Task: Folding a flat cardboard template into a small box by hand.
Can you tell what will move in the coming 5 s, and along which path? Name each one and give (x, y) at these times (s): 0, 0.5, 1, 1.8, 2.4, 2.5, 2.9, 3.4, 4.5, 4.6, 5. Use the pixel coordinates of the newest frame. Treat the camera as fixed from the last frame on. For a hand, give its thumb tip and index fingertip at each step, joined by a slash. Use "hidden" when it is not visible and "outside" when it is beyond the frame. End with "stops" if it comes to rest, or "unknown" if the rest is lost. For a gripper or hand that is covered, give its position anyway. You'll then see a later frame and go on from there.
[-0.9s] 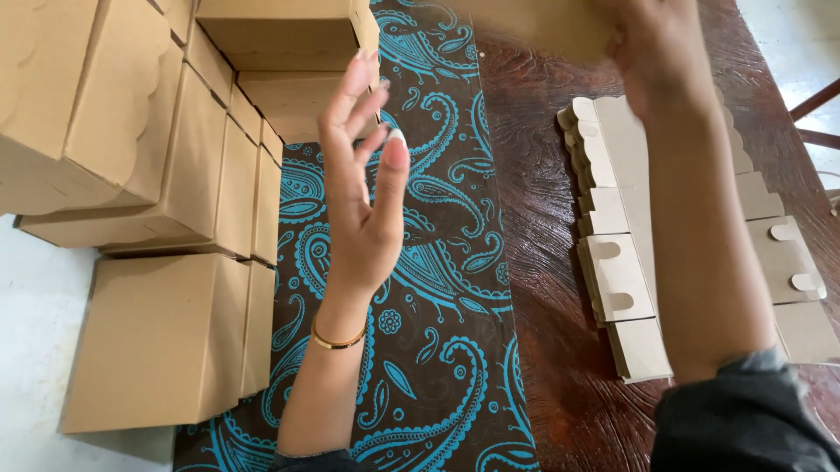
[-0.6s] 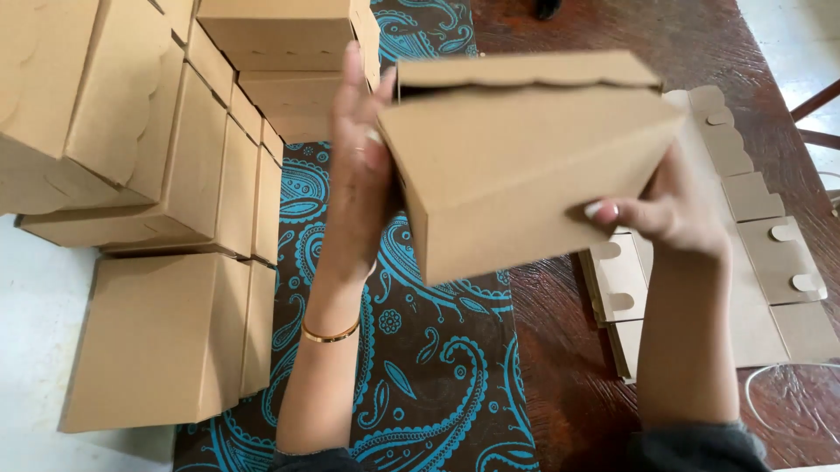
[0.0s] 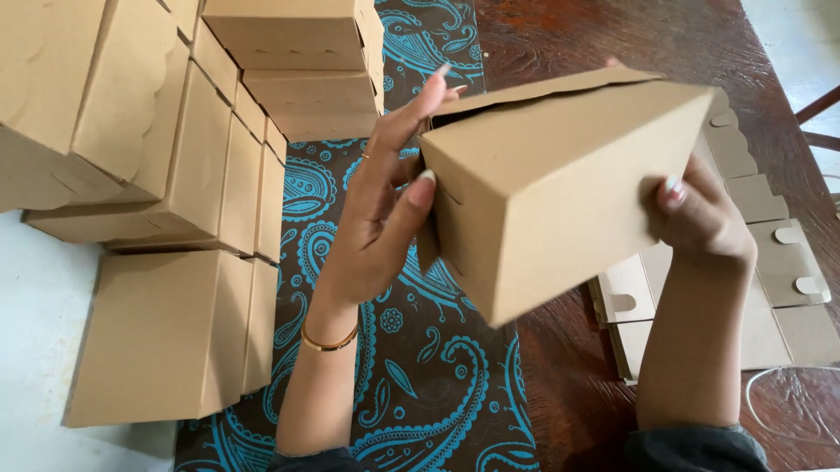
folded brown cardboard box with scalloped lid: (551, 190) (541, 194) (545, 194) (519, 190) (515, 186) (515, 186) (523, 183) (514, 190) (515, 190) (519, 190) (527, 187)
left hand: (426, 177)/(432, 89) (407, 158)/(433, 110) (412, 154)/(424, 135) (388, 158)/(427, 134) (384, 165)/(429, 128) (384, 163)/(430, 127) (388, 147)/(426, 117) (380, 137)/(412, 127) (394, 158)/(414, 137) (397, 160)/(415, 135) (409, 167)/(426, 138)
right hand: (665, 188)/(627, 85) (659, 173)/(643, 48) (658, 168)/(644, 57) (582, 192)/(587, 91) (582, 196)/(592, 83) (582, 193)/(594, 83) (590, 198)/(604, 84) (592, 199)/(603, 115) (578, 202)/(593, 93) (581, 205)/(593, 96) (592, 214)/(604, 126)

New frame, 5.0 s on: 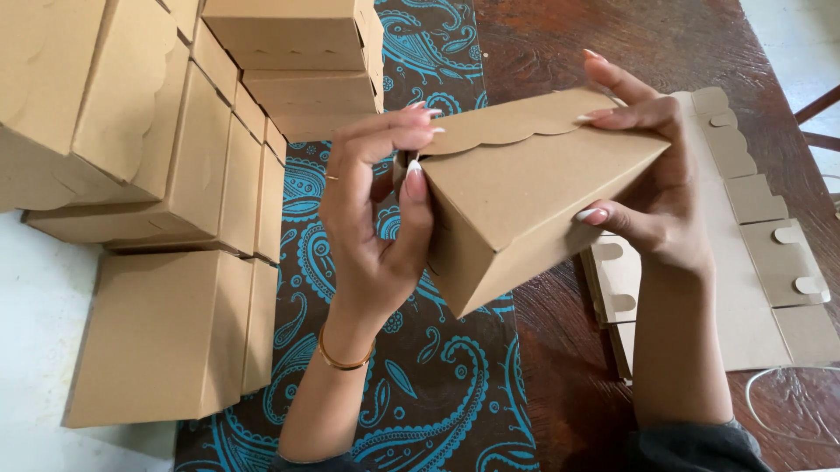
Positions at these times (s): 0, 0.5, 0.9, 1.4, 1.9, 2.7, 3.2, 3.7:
folded brown cardboard box with scalloped lid: (528, 187) (509, 198) (480, 237) (476, 240) (476, 241) (484, 235) (479, 224) (481, 152)
left hand: (409, 168)/(427, 139) (409, 158)/(428, 148) (465, 171)/(474, 163) (456, 169)/(464, 171) (473, 180)/(473, 177) (480, 205)/(490, 148) (479, 263)/(466, 148) (428, 239)/(381, 113)
right hand: (592, 214)/(604, 127) (568, 219)/(565, 159) (495, 262)/(484, 196) (490, 266)/(468, 207) (492, 267)/(479, 209) (492, 244)/(500, 197) (514, 269)/(510, 177) (554, 223)/(577, 131)

